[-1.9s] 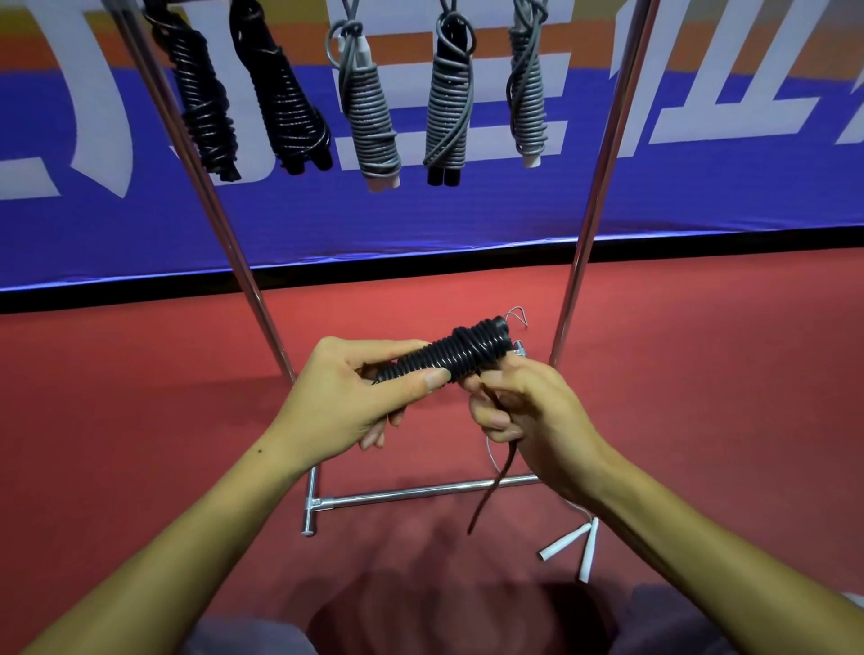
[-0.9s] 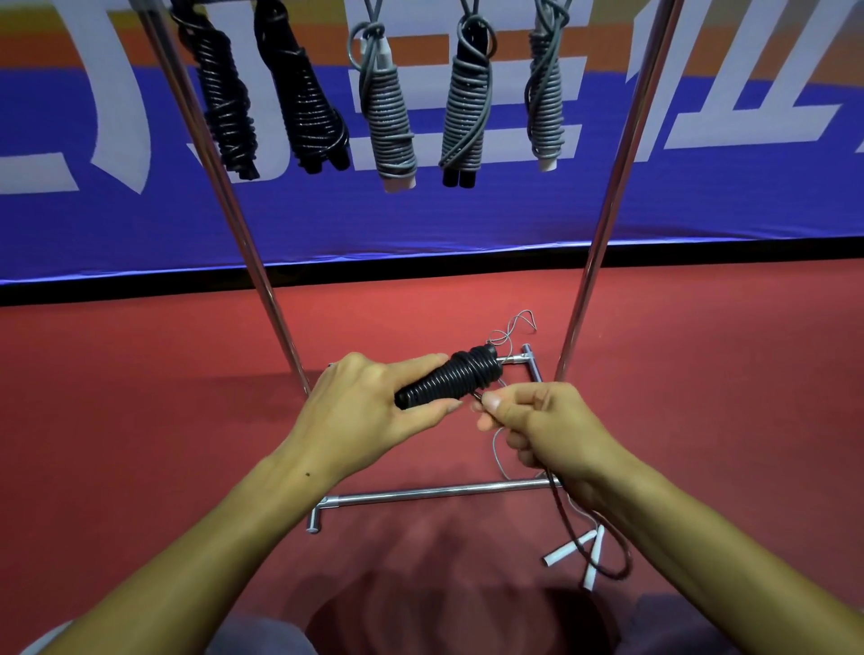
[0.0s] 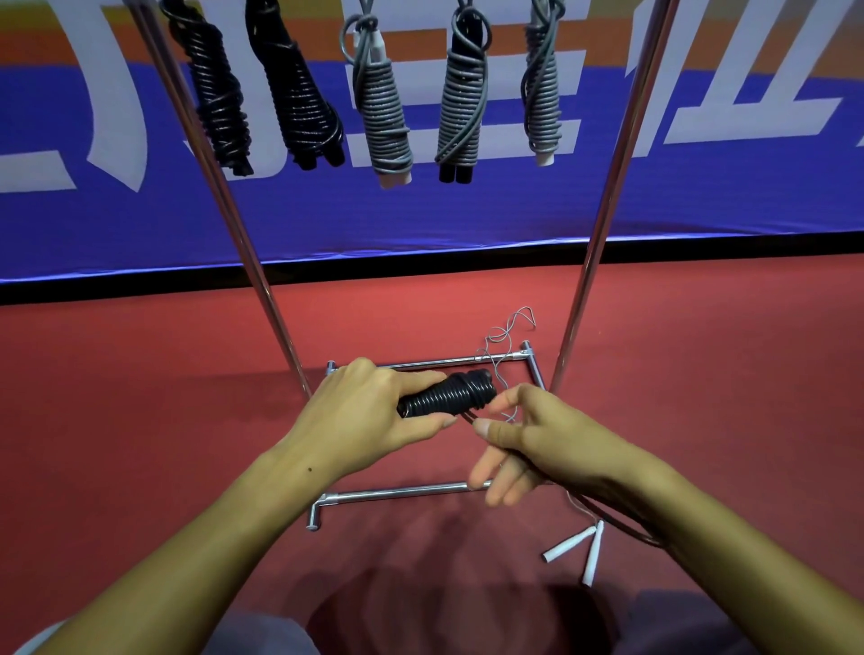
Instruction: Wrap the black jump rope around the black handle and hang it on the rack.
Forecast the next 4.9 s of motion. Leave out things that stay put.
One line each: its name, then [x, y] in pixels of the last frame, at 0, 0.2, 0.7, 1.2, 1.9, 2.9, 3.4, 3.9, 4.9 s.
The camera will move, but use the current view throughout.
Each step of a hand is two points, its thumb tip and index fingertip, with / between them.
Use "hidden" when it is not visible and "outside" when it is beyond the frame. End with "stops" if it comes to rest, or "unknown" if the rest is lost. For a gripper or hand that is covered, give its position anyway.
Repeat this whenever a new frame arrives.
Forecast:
black jump rope with black handles: [448, 396] [445, 395] [441, 400] [454, 412] [476, 447] [486, 394] [474, 368] [463, 352] [455, 358]
left hand: [451, 414]/[453, 369] [450, 415]/[451, 374] [439, 418]/[452, 381] [459, 435]/[478, 394] [472, 457]/[498, 411] [455, 407]/[434, 381] [451, 381]/[431, 365] [453, 365]/[426, 352] [456, 369]/[459, 331]
right hand: [475, 424]/[488, 417] [474, 418]/[485, 409] [479, 438]/[458, 431] [492, 394]/[495, 388] [486, 428]/[475, 383] [481, 436]/[435, 372] [461, 397]/[459, 372] [478, 378]/[477, 368] [489, 386]/[508, 332]

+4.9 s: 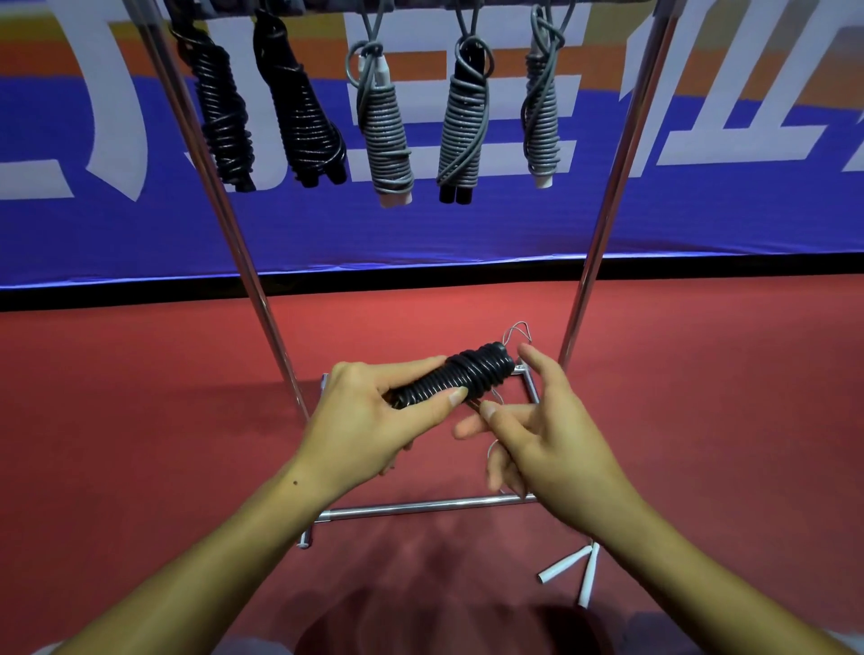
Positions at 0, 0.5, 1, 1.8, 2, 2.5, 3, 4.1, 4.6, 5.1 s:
black jump rope with black handles: [454, 377] [447, 383] [450, 410] [452, 436] [458, 427] [485, 413] [486, 405] [472, 402] [479, 435] [476, 453]
left hand: [455, 389]/[458, 350] [449, 388]/[460, 372] [454, 408]/[471, 416] [452, 398]/[455, 404] [450, 390]/[448, 399] [441, 389]/[469, 360] [457, 378]/[479, 352] [447, 358]/[465, 331] [465, 379]/[492, 355] [485, 413]/[483, 346]
right hand: [488, 406]/[507, 351] [473, 419]/[479, 398] [458, 415]/[457, 401] [451, 419]/[480, 415] [457, 409]/[478, 403] [496, 371]/[499, 378] [492, 366]/[487, 350] [475, 358]/[465, 335] [479, 387]/[481, 366] [478, 387]/[477, 368]

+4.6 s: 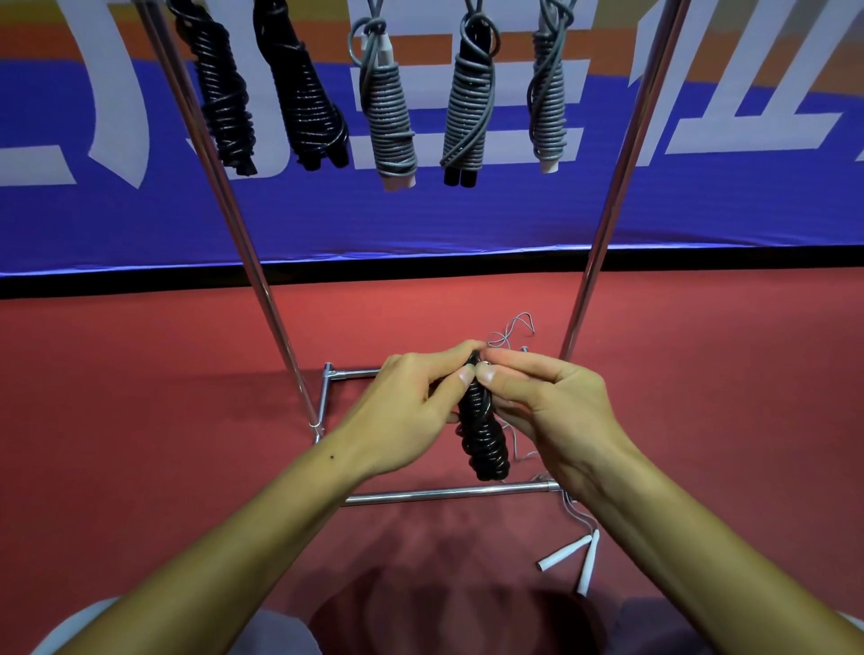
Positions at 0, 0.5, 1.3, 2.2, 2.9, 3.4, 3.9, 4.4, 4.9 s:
black jump rope with black handles: [481, 423] [477, 440] [474, 426] [452, 444] [436, 425] [451, 432] [487, 382] [601, 193] [635, 111]
left hand: [467, 367]/[494, 343] [487, 401]/[486, 334] [474, 382]/[464, 353] [458, 387]/[461, 368] [488, 355]/[483, 363] [486, 353]/[485, 364] [510, 298]/[515, 310] [654, 40]/[657, 70] outside
right hand: [481, 374]/[484, 354] [480, 375]/[479, 356] [489, 359]/[490, 366] [490, 377]/[489, 365] [504, 351]/[506, 377] [518, 339]/[519, 355] [547, 310]/[551, 295] [695, 39]/[701, 27] outside

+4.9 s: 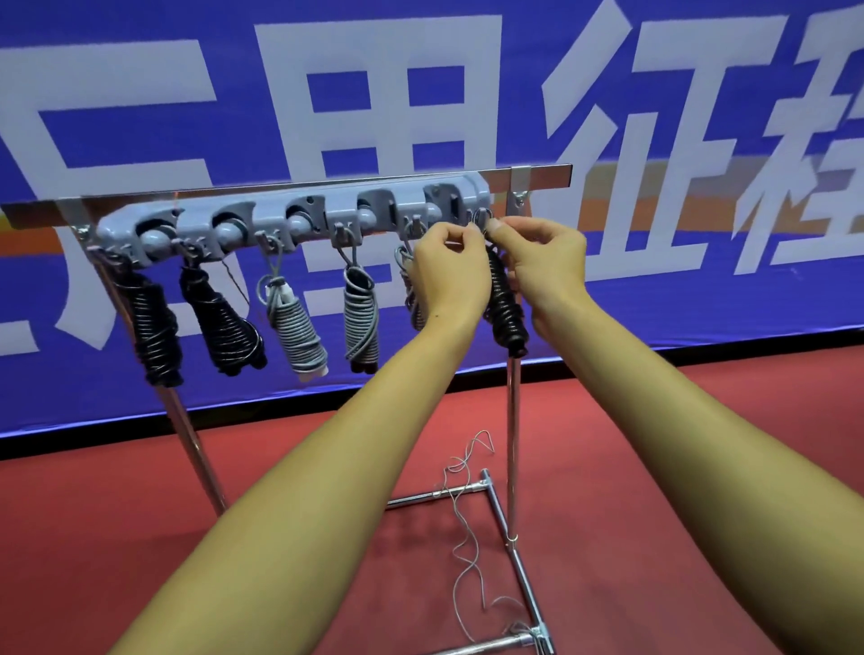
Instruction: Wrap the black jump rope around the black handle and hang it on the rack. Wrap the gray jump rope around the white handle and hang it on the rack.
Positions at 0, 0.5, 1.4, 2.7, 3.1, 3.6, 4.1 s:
black jump rope with black handles: [501, 300] [484, 303] hidden [474, 297] stops
gray jump rope with white handles: [470, 554] [470, 554] outside [433, 570] [429, 527] [399, 561] [389, 577]
left hand: [467, 229]/[476, 247] [474, 255]/[481, 295] outside [412, 516]/[429, 561] [291, 606]/[282, 617] [326, 583]/[321, 597] [380, 594]/[364, 603]
right hand: [490, 227]/[494, 230] [496, 276]/[502, 277] [545, 654]/outside [416, 590]/[414, 570] [409, 545]/[417, 558] [363, 587]/[390, 506] [376, 603]/[366, 624]

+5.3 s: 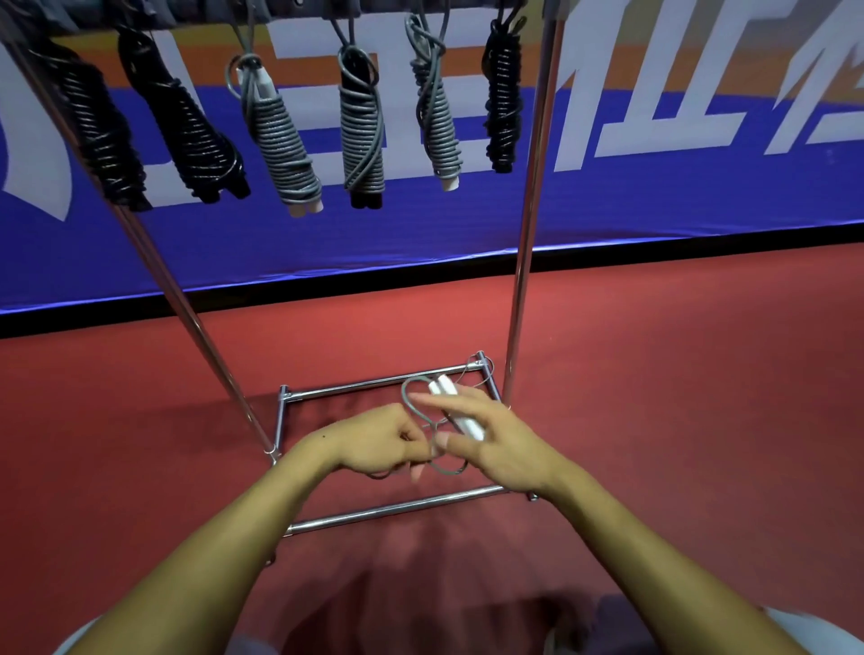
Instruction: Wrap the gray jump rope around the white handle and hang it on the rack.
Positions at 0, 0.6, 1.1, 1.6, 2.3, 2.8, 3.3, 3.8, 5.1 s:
gray jump rope with white handles: [456, 409] [470, 432] [548, 448] [596, 460] [553, 516] [503, 500] [528, 448] [478, 428] [495, 354]
left hand: [445, 444]/[413, 473] [466, 465]/[434, 466] [476, 468]/[459, 495] [473, 428]/[485, 449] [520, 503]/[507, 485] [492, 402]/[483, 438] [478, 306]/[480, 300] [412, 358]/[419, 353] [325, 395]/[322, 420]
right hand: [440, 444]/[416, 404] [463, 435]/[445, 429] [529, 396]/[513, 382] [572, 403]/[558, 387] [505, 476]/[510, 491] [497, 461]/[497, 485] [491, 453]/[482, 427] [463, 425]/[453, 413] [482, 353]/[496, 314]

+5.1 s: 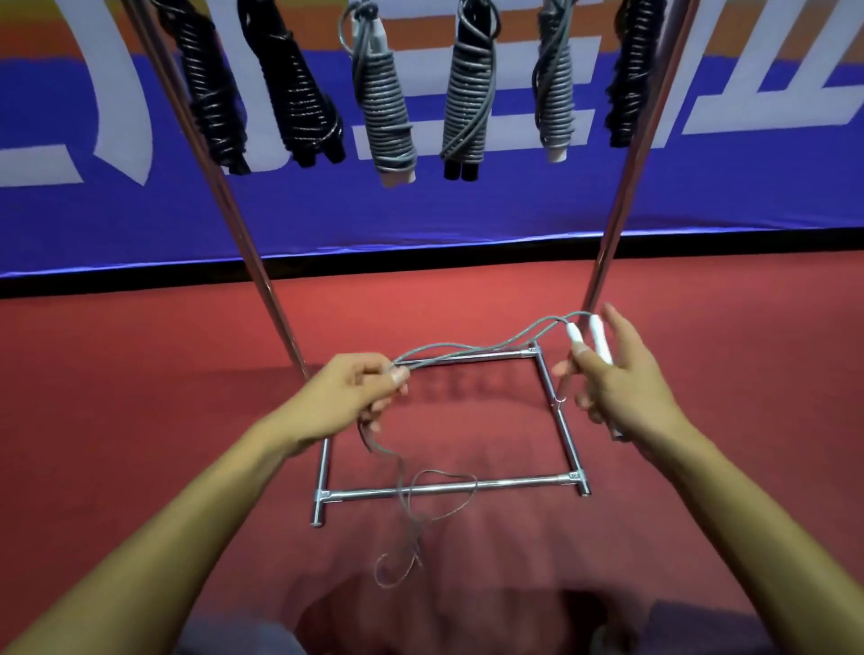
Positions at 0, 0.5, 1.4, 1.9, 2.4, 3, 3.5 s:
gray jump rope with white handles: [590, 344] [479, 378] [474, 418] [476, 413] [479, 346] [421, 316] [445, 382]
left hand: [405, 372]/[399, 398] [456, 404]/[419, 419] [464, 419]/[472, 393] [457, 396]/[458, 392] [425, 325]/[430, 330] [369, 313]/[374, 310] [413, 364]/[417, 370]
right hand: [574, 342]/[590, 301] [469, 397]/[469, 408] [451, 448]/[464, 425] [462, 429]/[468, 418] [427, 426]/[437, 372] [418, 413]/[421, 413] [486, 394]/[475, 391]

